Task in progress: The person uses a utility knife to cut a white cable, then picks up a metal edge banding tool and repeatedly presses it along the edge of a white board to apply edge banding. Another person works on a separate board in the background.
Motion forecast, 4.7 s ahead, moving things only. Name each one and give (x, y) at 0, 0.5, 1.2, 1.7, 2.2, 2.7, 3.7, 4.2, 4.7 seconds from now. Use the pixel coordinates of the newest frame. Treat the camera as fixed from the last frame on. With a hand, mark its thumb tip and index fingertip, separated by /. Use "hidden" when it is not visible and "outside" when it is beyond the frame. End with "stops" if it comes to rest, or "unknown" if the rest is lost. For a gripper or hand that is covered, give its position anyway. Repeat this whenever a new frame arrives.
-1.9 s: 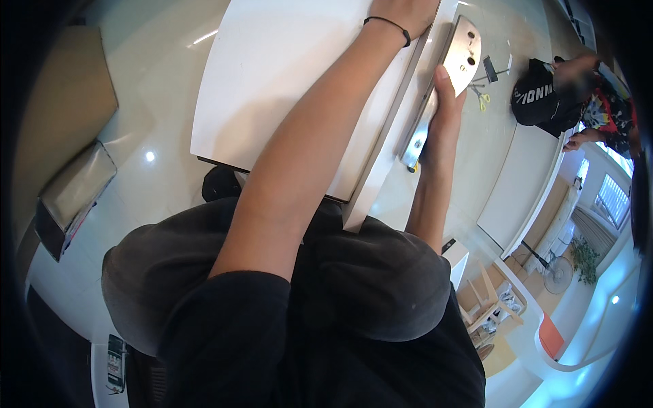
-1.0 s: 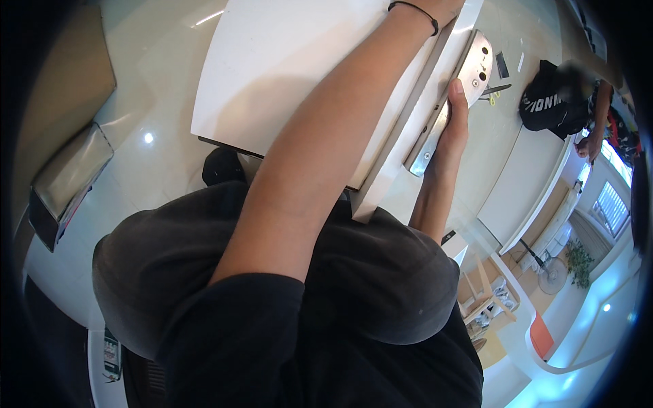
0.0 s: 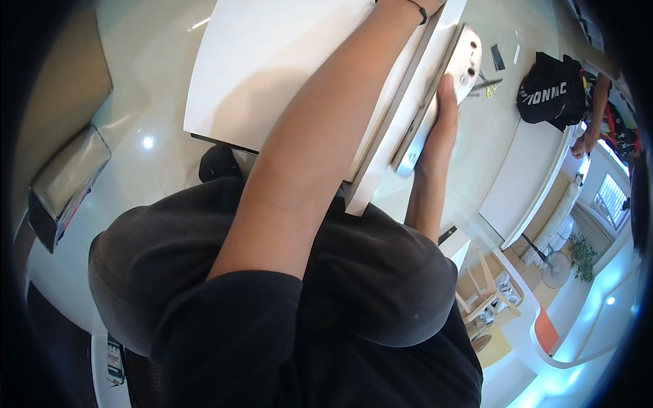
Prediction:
metal hand plane: (444, 94) (443, 95) (443, 60) (444, 57) (450, 36) (420, 114) (451, 57) (458, 46) (456, 17)
right hand: (444, 81)/(423, 73) (447, 79)/(432, 69) (457, 43)/(436, 38) (451, 42)/(434, 40) (454, 12)/(434, 13) (420, 95)/(424, 86) (457, 35)/(451, 36) (463, 26)/(454, 23) outside

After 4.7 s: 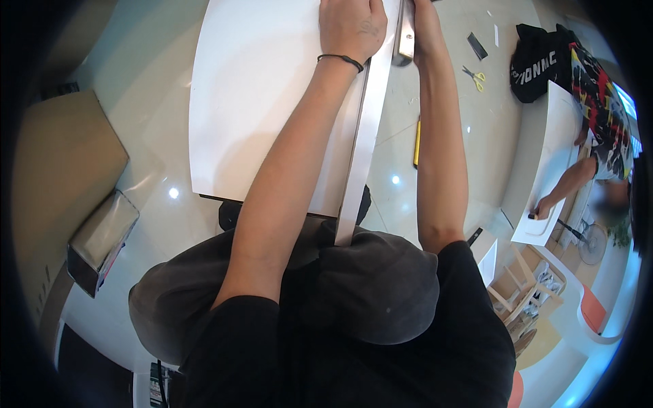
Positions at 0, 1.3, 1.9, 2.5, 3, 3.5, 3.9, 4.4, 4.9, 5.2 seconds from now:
metal hand plane: (406, 26) (402, 100) (399, 106) (408, 42) (397, 67) (388, 151) (386, 115) (375, 180) (369, 220) (386, 159)
left hand: outside outside outside outside outside outside (370, 2)/outside outside (362, 52)/(364, 34) (373, 60)/(370, 40)
right hand: outside (393, 86)/(399, 72) (388, 92)/(399, 78) (404, 18)/(383, 21) (407, 34)/(376, 38) (377, 149)/(382, 131) (383, 104)/(388, 93) (368, 183)/(374, 157) (355, 221)/(368, 189) (375, 165)/(387, 138)

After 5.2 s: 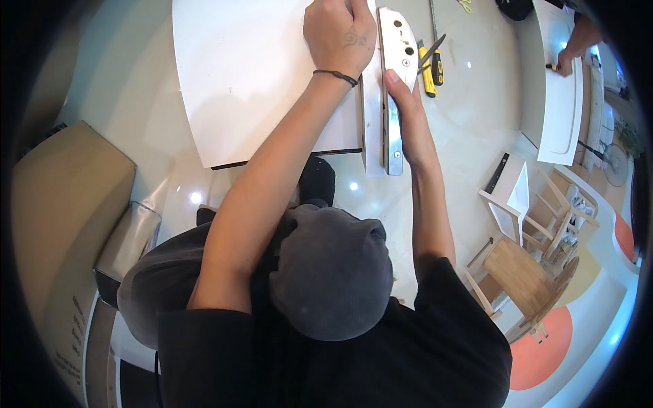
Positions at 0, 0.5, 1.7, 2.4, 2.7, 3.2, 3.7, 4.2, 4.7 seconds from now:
metal hand plane: (398, 76) (395, 155) (400, 138) (396, 72) (399, 161) (400, 118) (399, 72) (398, 137) (397, 139)
right hand: (388, 79)/(392, 60) (386, 160)/(392, 136) (382, 142)/(389, 112) (386, 73)/(386, 59) (388, 163)/(392, 140) (387, 116)/(390, 92) (392, 67)/(378, 56) (385, 141)/(389, 120) (385, 135)/(389, 119)

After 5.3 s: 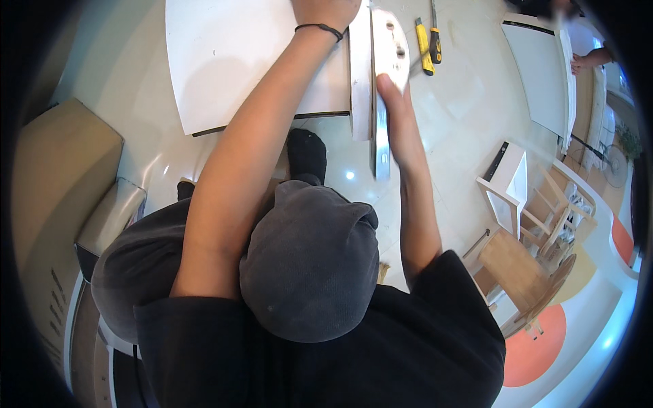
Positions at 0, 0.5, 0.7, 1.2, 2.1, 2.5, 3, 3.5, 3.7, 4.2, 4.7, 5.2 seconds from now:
metal hand plane: (389, 80) (385, 127) (384, 108) (391, 57) (394, 14) outside outside (396, 12) outside (395, 39) (391, 2) (397, 73)
right hand: (382, 78)/(386, 59) (374, 126)/(379, 106) (377, 102)/(379, 88) (383, 48)/(383, 37) (385, 4)/(377, 6) outside outside (384, 4)/(375, 2) outside (386, 37)/(387, 25) outside (383, 74)/(392, 54)

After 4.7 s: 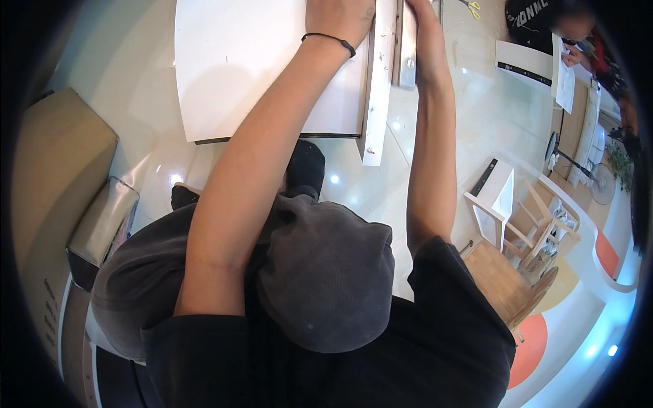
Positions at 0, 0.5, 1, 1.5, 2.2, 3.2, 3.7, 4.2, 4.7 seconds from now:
metal hand plane: (410, 26) (409, 99) (410, 22) (394, 136) (371, 156) (397, 21) (401, 98) (405, 112) (410, 71)
left hand: outside outside outside outside (362, 29)/outside outside outside outside outside
right hand: outside (399, 102)/(403, 78) outside (383, 141)/(390, 117) (372, 158)/(374, 134) (397, 8)/(388, 5) (397, 93)/(395, 73) (397, 112)/(395, 87) (406, 74)/(404, 51)

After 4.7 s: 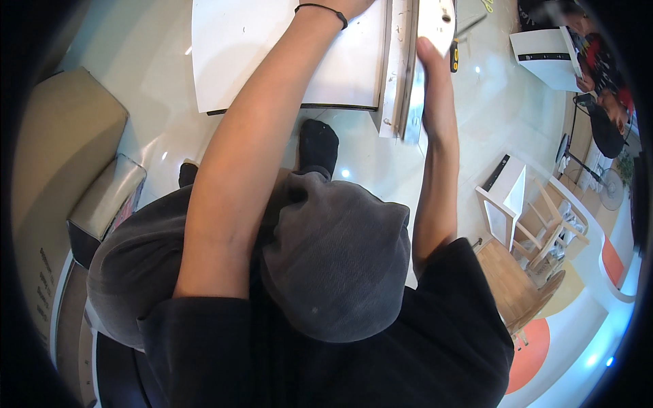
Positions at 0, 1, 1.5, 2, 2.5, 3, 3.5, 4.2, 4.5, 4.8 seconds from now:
metal hand plane: (425, 49) (421, 100) (415, 137) (425, 27) (423, 61) (421, 99) outside (392, 163) (389, 136) (387, 133)
right hand: (422, 49)/(419, 32) (415, 97)/(414, 81) (399, 134)/(409, 111) (425, 16)/(404, 10) (423, 46)/(408, 40) (406, 89)/(410, 71) outside (391, 163)/(393, 155) (383, 139)/(392, 137) (378, 135)/(396, 139)

